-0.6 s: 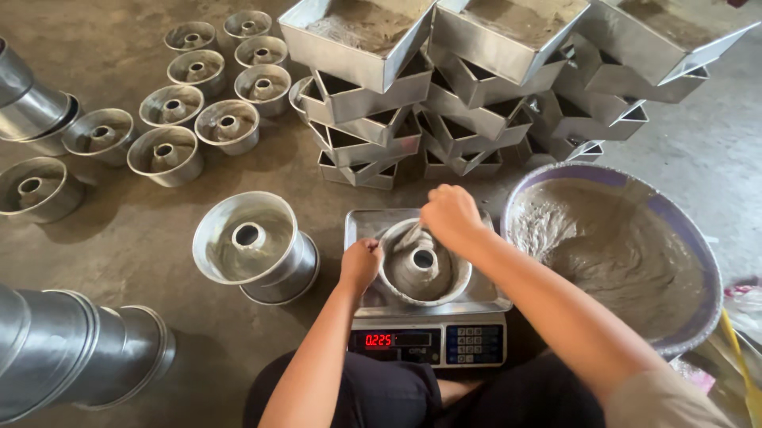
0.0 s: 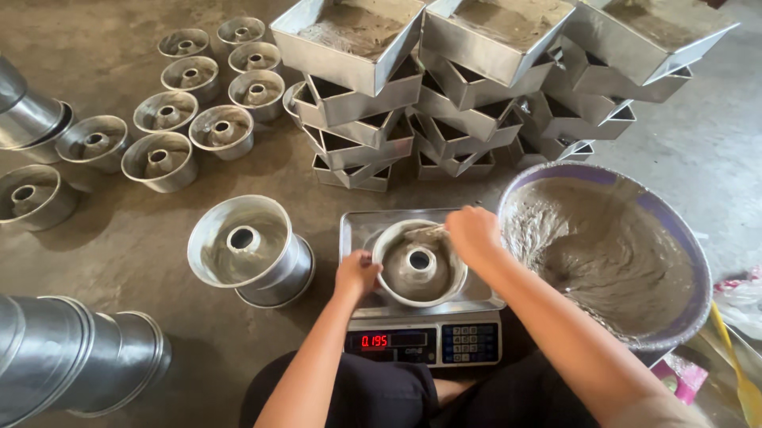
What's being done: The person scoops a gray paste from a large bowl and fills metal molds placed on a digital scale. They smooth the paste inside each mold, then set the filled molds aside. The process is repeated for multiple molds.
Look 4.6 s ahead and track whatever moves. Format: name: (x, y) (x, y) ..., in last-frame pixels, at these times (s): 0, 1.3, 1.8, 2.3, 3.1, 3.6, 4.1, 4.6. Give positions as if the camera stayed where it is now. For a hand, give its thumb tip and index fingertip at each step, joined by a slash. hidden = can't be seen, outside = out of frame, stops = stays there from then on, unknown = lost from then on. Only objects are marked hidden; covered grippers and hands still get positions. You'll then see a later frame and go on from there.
paste-covered plastic spoon: (436, 233) (656, 213) (626, 311) (606, 274) (568, 249) (557, 246) (533, 233) (468, 201)
round metal tube mold: (419, 263) (426, 257) (426, 257) (426, 257) (426, 257) (426, 257) (426, 257) (393, 245)
short stack of round metal tube molds: (250, 251) (250, 251) (250, 251) (250, 251) (227, 286) (173, 372) (172, 366) (172, 366)
left hand: (381, 267)/(375, 258) (384, 309)/(388, 299) (311, 296)/(312, 289) (243, 305)/(247, 302) (257, 327)/(264, 323) (209, 390)/(210, 382) (377, 288)/(364, 279) (367, 261)/(370, 259)
right hand: (449, 227)/(450, 229) (684, 268)/(702, 264) (657, 352)/(652, 348) (622, 303)/(624, 280) (573, 270)/(565, 261) (562, 267)/(554, 257) (529, 245)/(528, 233) (464, 228)/(457, 226)

